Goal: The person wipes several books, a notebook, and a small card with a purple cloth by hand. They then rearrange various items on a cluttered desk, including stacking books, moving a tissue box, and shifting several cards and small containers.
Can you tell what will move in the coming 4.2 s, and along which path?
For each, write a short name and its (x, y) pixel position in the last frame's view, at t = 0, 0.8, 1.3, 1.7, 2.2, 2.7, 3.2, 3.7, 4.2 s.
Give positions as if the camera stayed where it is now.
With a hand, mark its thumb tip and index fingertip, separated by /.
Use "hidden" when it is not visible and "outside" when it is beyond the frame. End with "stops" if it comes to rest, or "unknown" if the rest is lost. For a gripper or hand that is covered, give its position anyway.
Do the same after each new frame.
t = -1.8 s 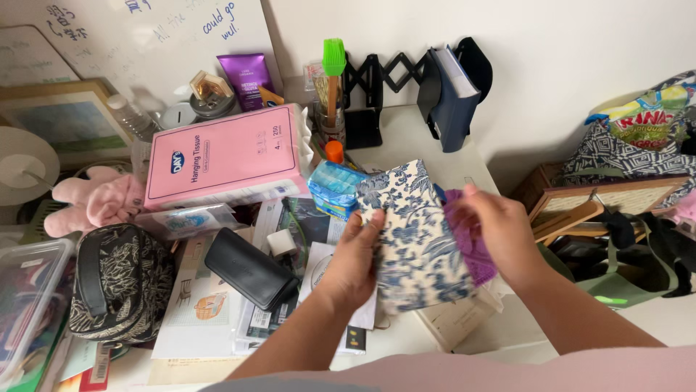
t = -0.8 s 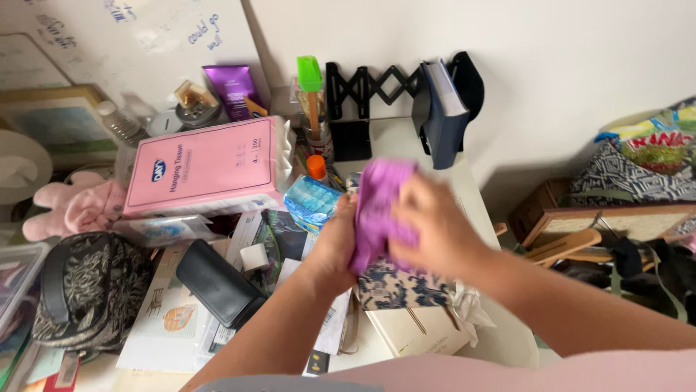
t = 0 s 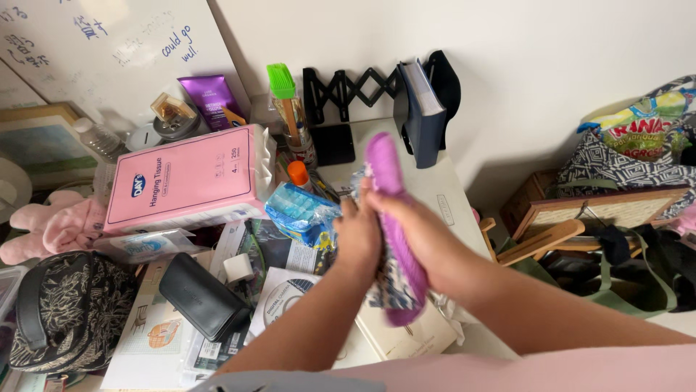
blue floral notebook: (386, 267) (425, 176) (524, 99) (470, 54) (445, 57) (435, 72) stops
purple cloth: (394, 223) (516, 222) (516, 222) (516, 222) (516, 222) (500, 252) (516, 277) (532, 214) (454, 285)
cream Bible: (408, 330) (408, 330) (408, 330) (408, 330) (408, 330) (408, 330) (408, 330) (410, 308) (399, 328)
thick navy book: (422, 112) (422, 112) (427, 67) (423, 89) (429, 95) (432, 112) stops
left hand: (376, 201)/(364, 178) (393, 106)/(397, 132) (469, 100)/(459, 93) (448, 123)/(436, 89) (448, 123)/(427, 59) (412, 162)/(388, 109) (399, 236)/(386, 235) (378, 298)/(354, 281) (411, 285)/(379, 279)
right hand: (379, 189)/(366, 190) (471, 177)/(465, 197) (516, 104)/(508, 102) (452, 84)/(457, 54) (443, 99)/(440, 69) (485, 220)/(482, 224) (477, 273)/(482, 275) (524, 202)/(522, 201) (421, 340)/(412, 294)

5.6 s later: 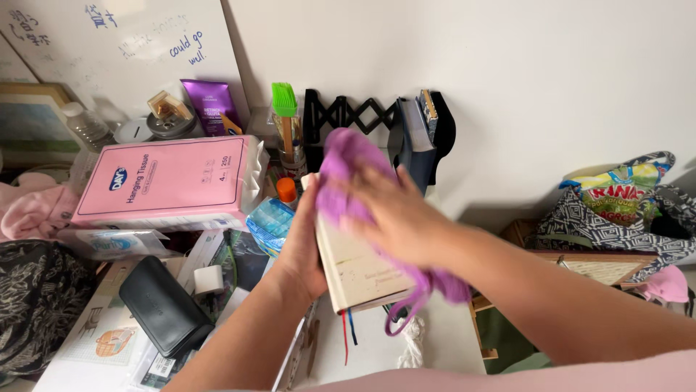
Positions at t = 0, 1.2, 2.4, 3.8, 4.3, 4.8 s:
purple cloth: (364, 191) (431, 192) (407, 296) (391, 342) stops
cream Bible: (359, 261) (353, 203) (349, 162) (360, 124) (354, 135) (354, 135)
CD in white paper sleeve: (273, 304) (273, 304) (273, 304) (273, 304) (273, 304) (265, 335)
left hand: (312, 180)/(368, 189) (320, 153)/(368, 169) (314, 140)/(302, 126) (359, 145)/(338, 132) (315, 188)/(314, 179) (237, 309)/(238, 296)
right hand: (343, 221)/(333, 174) (400, 131)/(390, 89) (382, 239)/(382, 225) (348, 169)/(363, 145) (375, 223)/(372, 219) (300, 320)/(308, 321)

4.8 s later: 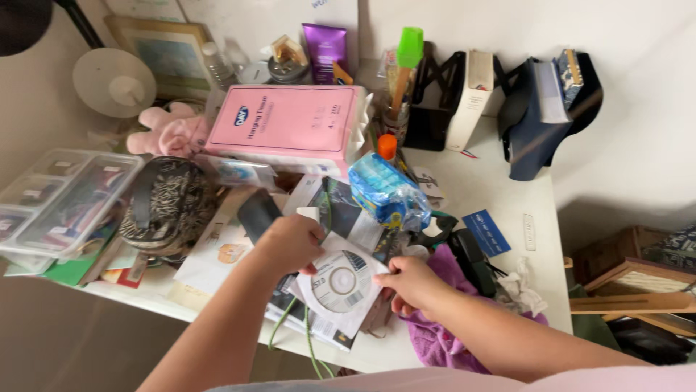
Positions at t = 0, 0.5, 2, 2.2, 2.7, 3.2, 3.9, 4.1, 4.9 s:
purple cloth: (451, 327) (451, 327) (476, 265) (456, 223) (448, 206) (499, 167) (439, 226) (430, 229) (443, 279)
CD in white paper sleeve: (341, 282) (417, 246) (416, 218) (418, 220) (434, 188) (450, 156) (431, 194) (417, 204) (518, 195)
left hand: (322, 252)/(323, 240) (379, 233)/(375, 235) (384, 214)/(400, 206) (399, 198)/(433, 198) (403, 171)/(446, 170) (406, 152)/(422, 144) (402, 159)/(448, 167) (396, 161)/(439, 166) (521, 165)/(483, 164)
right hand: (375, 278)/(382, 281) (472, 231)/(466, 240) (498, 243)/(490, 243) (470, 205)/(458, 190) (422, 198)/(419, 169) (500, 130)/(497, 109) (439, 195)/(434, 170) (438, 224)/(423, 197) (519, 203)/(537, 149)

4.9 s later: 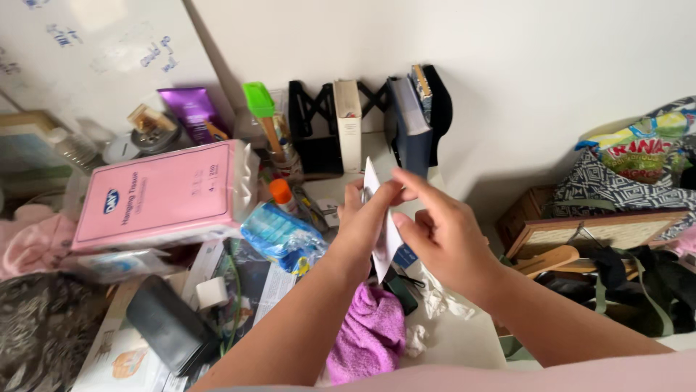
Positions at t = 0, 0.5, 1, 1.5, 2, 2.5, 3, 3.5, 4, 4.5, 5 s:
purple cloth: (367, 332) (367, 332) (367, 332) (367, 332) (367, 332) (367, 332) (367, 332) (341, 312) (373, 251) (322, 286) (327, 261)
CD in white paper sleeve: (381, 223) (479, 101) hidden hidden hidden hidden hidden hidden hidden hidden hidden
pink and white illustrated notebook: (122, 357) (122, 357) (122, 357) (122, 357) (122, 357) (164, 321) (170, 323) (71, 304) (218, 285) (311, 242) (327, 277)
thick navy book: (409, 122) (405, 101) (408, 107) (410, 122) stops
black leather wallet: (172, 324) (172, 324) (172, 324) (172, 324) (184, 317) (179, 292) (253, 271) (233, 281) stops
left hand: (392, 182)/(369, 181) (438, 141)/(426, 113) (421, 155)/(425, 114) (355, 174)/(348, 141) (208, 321)/(184, 287) (194, 345)/(149, 301) (203, 345)/(147, 315) (53, 313)/(27, 288) (163, 282)/(198, 253) (266, 260)/(303, 241) (287, 269)/(309, 244)
right hand: (396, 220)/(396, 168) (488, 120)/(488, 123) (428, 132)/(422, 124) (424, 143)/(425, 149) (257, 307)/(260, 307) (200, 346)/(231, 289) (268, 324)/(287, 261) (317, 285)/(345, 259) (412, 226)/(400, 209) (313, 330)/(326, 298) (323, 309)/(326, 269)

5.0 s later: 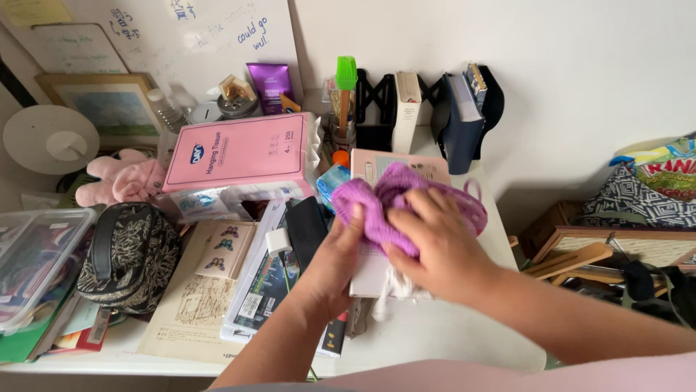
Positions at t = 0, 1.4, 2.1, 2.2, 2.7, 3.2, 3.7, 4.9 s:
purple cloth: (397, 207) (470, 136) (365, 203) (401, 138) (371, 224) (407, 270) stops
pink and white illustrated notebook: (397, 218) (407, 211) (338, 195) (351, 216) (335, 189) (362, 144) (425, 160) (444, 91)
thick navy book: (460, 122) (460, 122) (460, 122) (460, 122) (460, 122) (460, 122) (460, 122) (479, 140)
left hand: (361, 210)/(374, 200) (372, 195)/(371, 185) (362, 207)/(394, 223) (372, 203)/(401, 216) (334, 183)/(359, 172) (328, 134)/(331, 119) (424, 155)/(417, 163) (456, 111)/(428, 113)
right hand: (385, 252)/(390, 219) (453, 135)/(434, 149) (342, 255)/(343, 214) (367, 174)/(382, 138) (366, 228)/(361, 223) (454, 223)/(450, 224) (446, 175)/(429, 185) (465, 175)/(479, 174)

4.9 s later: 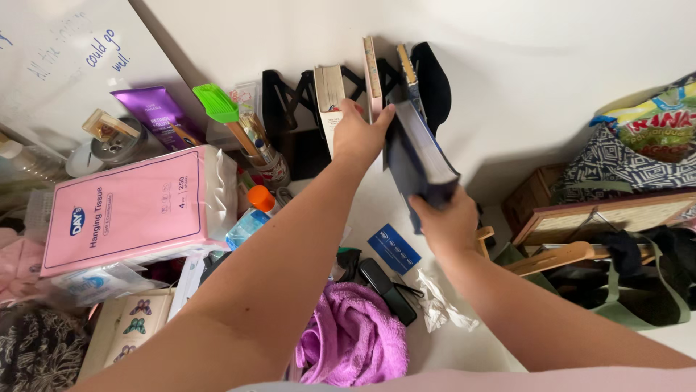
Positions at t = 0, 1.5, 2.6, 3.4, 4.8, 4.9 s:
blue floral notebook: (409, 74) (409, 74) (404, 131) (300, 113) (238, 163) (238, 163)
purple cloth: (348, 338) (348, 338) (348, 338) (348, 338) (348, 338) (364, 343)
pink and white illustrated notebook: (373, 82) (373, 104) stops
thick navy book: (422, 158) (268, 125) (286, 140) stops
beige book with building sketch: (109, 338) (109, 338) (109, 338) (109, 338) outside outside
left hand: (392, 109)/(359, 112) (316, 247)/(317, 229) (322, 185)/(311, 178) (237, 239)/(242, 226) outside outside
right hand: (412, 197)/(430, 190) (279, 169)/(303, 150) (406, 166)/(420, 173) (315, 151)/(317, 142) (228, 355)/(221, 338) (299, 318)/(304, 305)

